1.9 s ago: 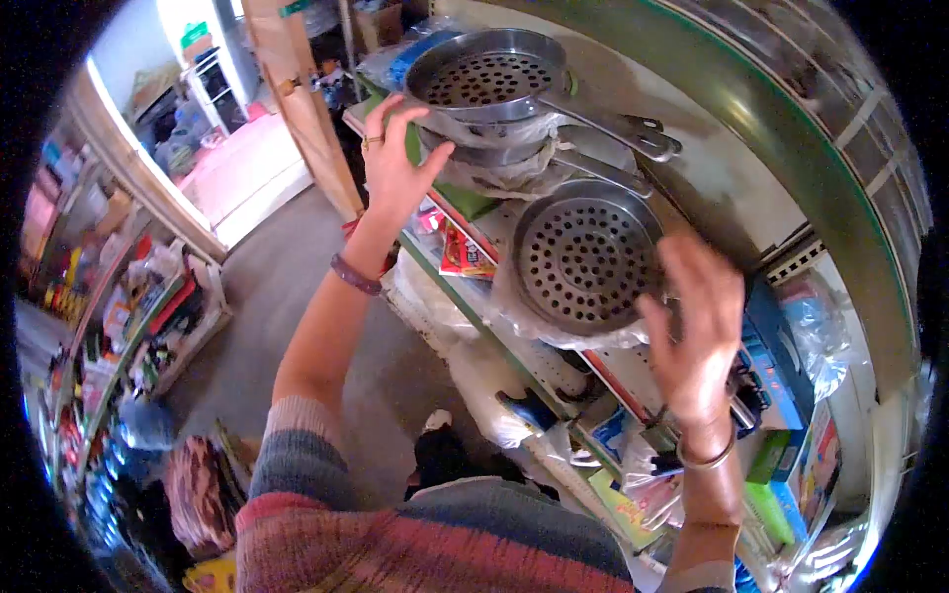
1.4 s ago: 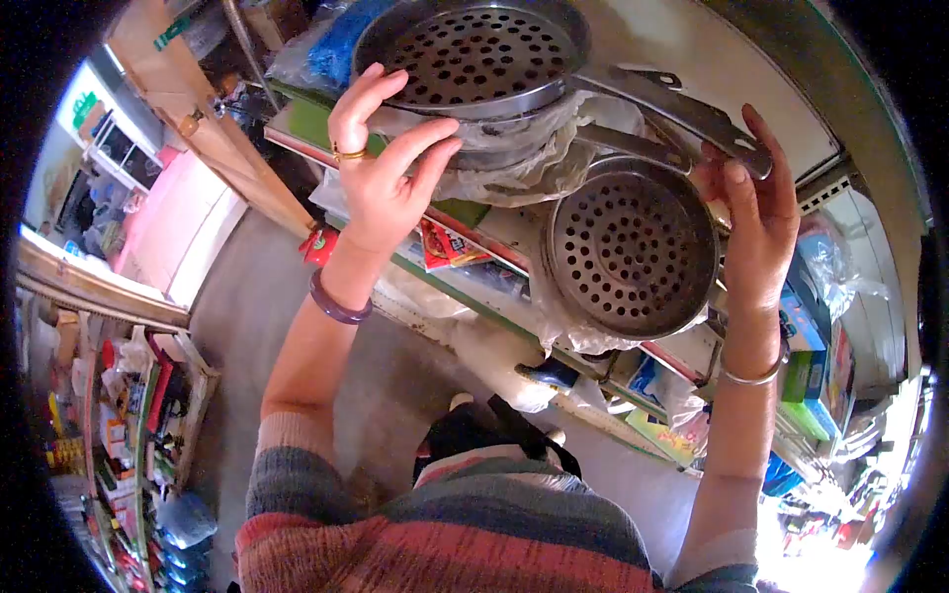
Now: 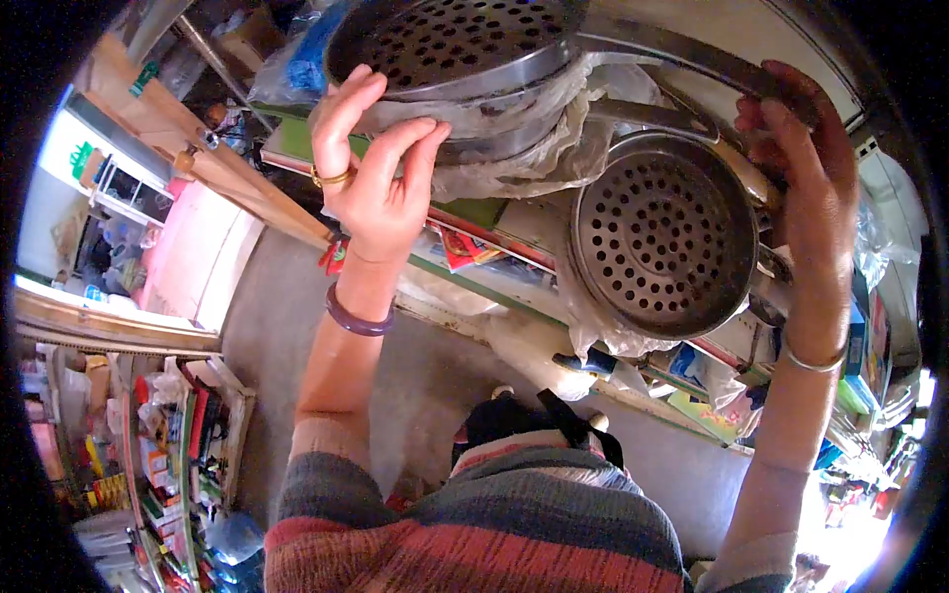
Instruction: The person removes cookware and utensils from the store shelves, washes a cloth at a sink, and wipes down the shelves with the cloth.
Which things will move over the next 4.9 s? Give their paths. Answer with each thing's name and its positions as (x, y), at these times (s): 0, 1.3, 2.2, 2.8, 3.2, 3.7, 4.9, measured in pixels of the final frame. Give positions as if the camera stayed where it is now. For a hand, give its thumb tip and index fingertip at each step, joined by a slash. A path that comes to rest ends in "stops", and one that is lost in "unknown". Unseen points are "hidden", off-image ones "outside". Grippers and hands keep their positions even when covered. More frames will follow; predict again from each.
perforated steel strainer pan: (457, 39) outside (399, 24) (396, 34) (414, 8) (452, 15) (452, 15)
stack of plastic-wrapped strainer pans: (486, 136) (486, 136) (486, 136) (458, 143) (452, 100) (453, 117) (453, 117)
left hand: (443, 128)/(427, 113) (422, 152)/(430, 138) (432, 140)/(356, 102) (448, 172)/(315, 139) (464, 131)/(346, 81) (442, 159)/(331, 109) unknown
right hand: (772, 102)/(761, 65) (699, 33)/outside (651, 100)/(639, 51) (651, 132)/(644, 52) (635, 70)/(593, 24) (697, 278)/(684, 188) unknown

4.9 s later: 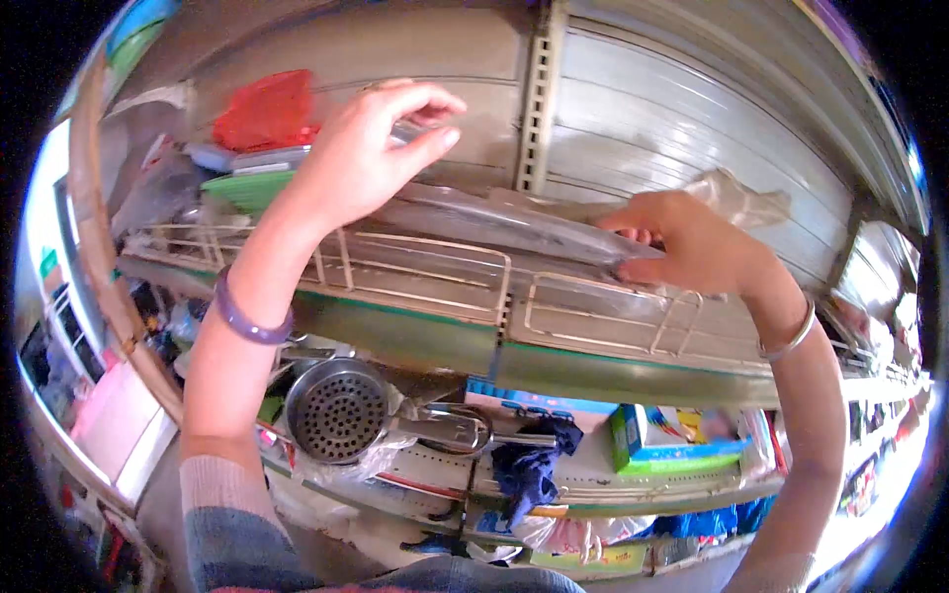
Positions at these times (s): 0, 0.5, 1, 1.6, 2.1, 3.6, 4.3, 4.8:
long ladle in a plastic sleeve: (512, 222) (461, 195) (464, 137) (302, 280) (311, 532) (298, 449) (322, 424) (310, 422)
small plastic-wrapped utensil: hidden hidden hidden hidden hidden (556, 209) (558, 148) (469, 210)
left hand: (444, 135)/(453, 111) (286, 88)/(298, 79) (212, 178)/(224, 161) (444, 321)/(469, 252) (377, 526)/(390, 515) (288, 446)/(301, 436) (323, 421)/(336, 415) (313, 421)/(326, 409)
right hand: (626, 274)/(604, 231) (622, 218)/(620, 189) (678, 209)/(677, 217) (641, 329)/(638, 349) (517, 516)/(481, 490) (586, 226)/(579, 210) (577, 156)/(594, 172) (555, 194)/(563, 168)

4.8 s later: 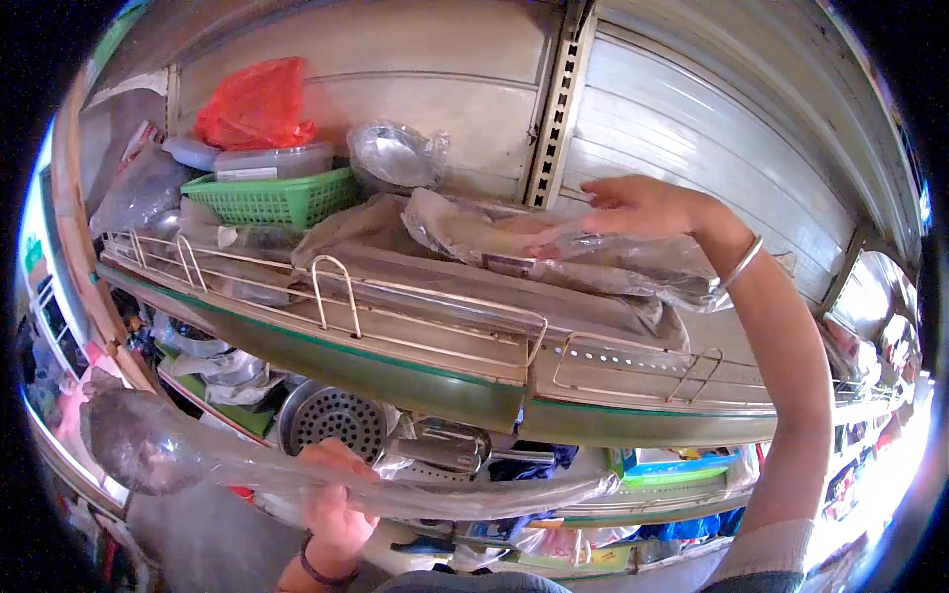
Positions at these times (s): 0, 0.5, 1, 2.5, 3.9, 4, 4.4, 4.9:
long ladle in a plastic sleeve: (326, 483) (310, 484) (294, 483) (342, 497) (245, 512) (223, 525) (214, 548) (303, 571)
deep steel scoop in plastic wrap: (396, 156) (396, 156) (396, 156) (461, 192) stops
left hand: (331, 485)/(340, 466) (315, 484)/(325, 469) (309, 483)/(318, 469) (318, 489)/(335, 470) (279, 533)/(294, 532) (247, 537)/(258, 534) (227, 553)/(234, 556) (328, 583)/(333, 579)
right hand: (584, 228)/(586, 190) (596, 215)/(606, 226) (505, 179)/(495, 167) (689, 388)/(657, 358) (410, 582)/(380, 552) (363, 585)/(336, 558) outside/(300, 564) outside/(376, 581)

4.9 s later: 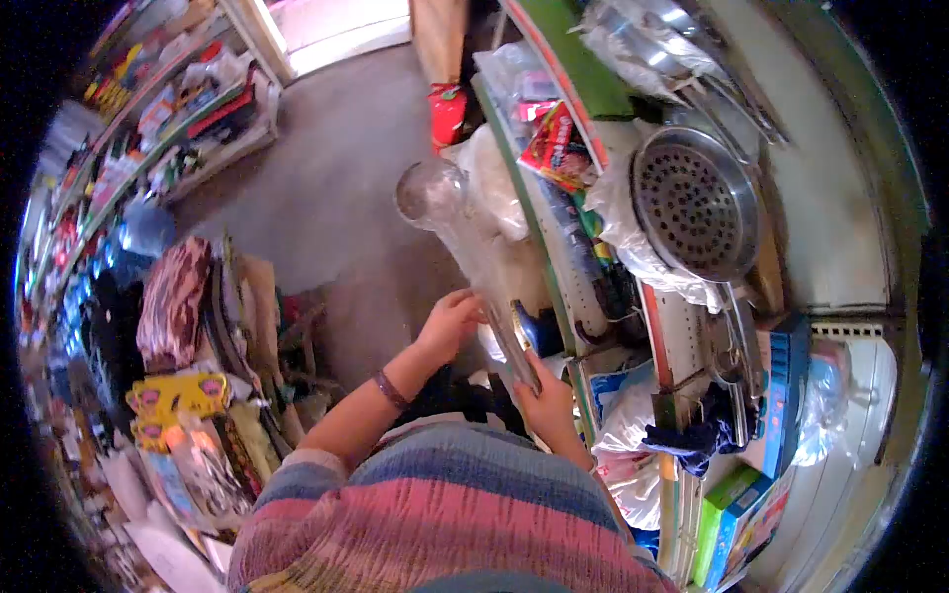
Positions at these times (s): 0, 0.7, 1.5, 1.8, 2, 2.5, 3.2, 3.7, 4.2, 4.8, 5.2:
long ladle in a plastic sleeve: (472, 264) (429, 301) (119, 367) (127, 387) hidden hidden hidden hidden hidden hidden hidden
left hand: (479, 299)/(483, 298) (404, 367)/(410, 364) (327, 371)/(333, 363) (297, 385)/(305, 379) (283, 389)/(286, 380) (337, 308)/(345, 298) unknown
right hand: (516, 385)/(530, 351) (460, 355)/(463, 348) (227, 357)/(214, 336) (195, 375)/(184, 359) (191, 377)/(184, 353) (422, 314)/(427, 272) unknown

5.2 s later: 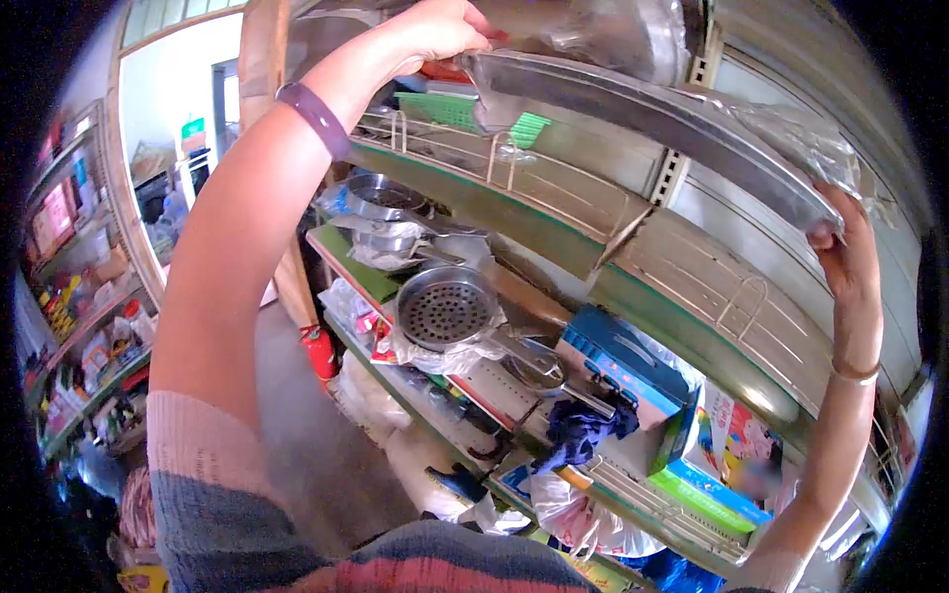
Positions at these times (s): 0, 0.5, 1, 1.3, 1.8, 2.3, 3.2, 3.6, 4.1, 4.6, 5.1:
deep steel scoop in plastic wrap: (630, 37) (306, 29) (55, 362) hidden (125, 564) (131, 565) hidden hidden hidden hidden hidden
plastic-wrapped steel tray: (660, 119) (380, 119) (80, 417) (92, 523) (129, 562) (134, 558) hidden hidden hidden hidden hidden
bundle of plastic-wrapped ladles: hidden hidden hidden hidden hidden hidden (476, 148) (476, 148) (448, 134) (440, 138) (419, 131)
left hand: (482, 48)/(485, 44) (186, 123)/(190, 121) unknown
right hand: (828, 184)/(817, 178) (720, 149)/(707, 121) (170, 363)/(172, 331) (132, 497)/(138, 496) (171, 548)/(172, 542) (174, 552)/(178, 544) (408, 330)/(388, 292) (673, 180)/(665, 162) (498, 145)/(499, 132) (500, 145)/(490, 136) (472, 147)/(489, 142)

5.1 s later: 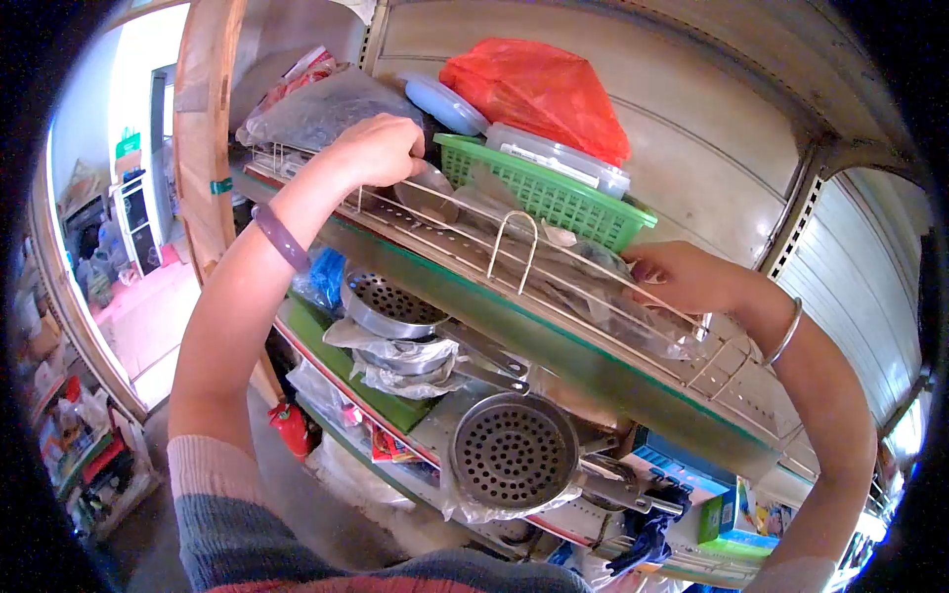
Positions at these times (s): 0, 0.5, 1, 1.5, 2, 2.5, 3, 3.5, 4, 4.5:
bundle of plastic-wrapped ladles: (534, 245) (520, 227) (510, 218) (510, 215) (521, 199) (555, 156) (561, 246) outside hidden hidden
left hand: (417, 167)/(409, 153) (405, 139)/(409, 141) (403, 133)/(406, 133) (410, 135)/(408, 133) (414, 143)/(420, 130) (439, 96)/(446, 81) (245, 192)/(254, 156) unknown
right hand: (627, 294)/(625, 269) (610, 294)/(612, 265) (595, 299)/(594, 267) (599, 306)/(573, 275) (639, 296)/(615, 241) (691, 253)/(669, 192) (733, 292)/(676, 182) outside unknown

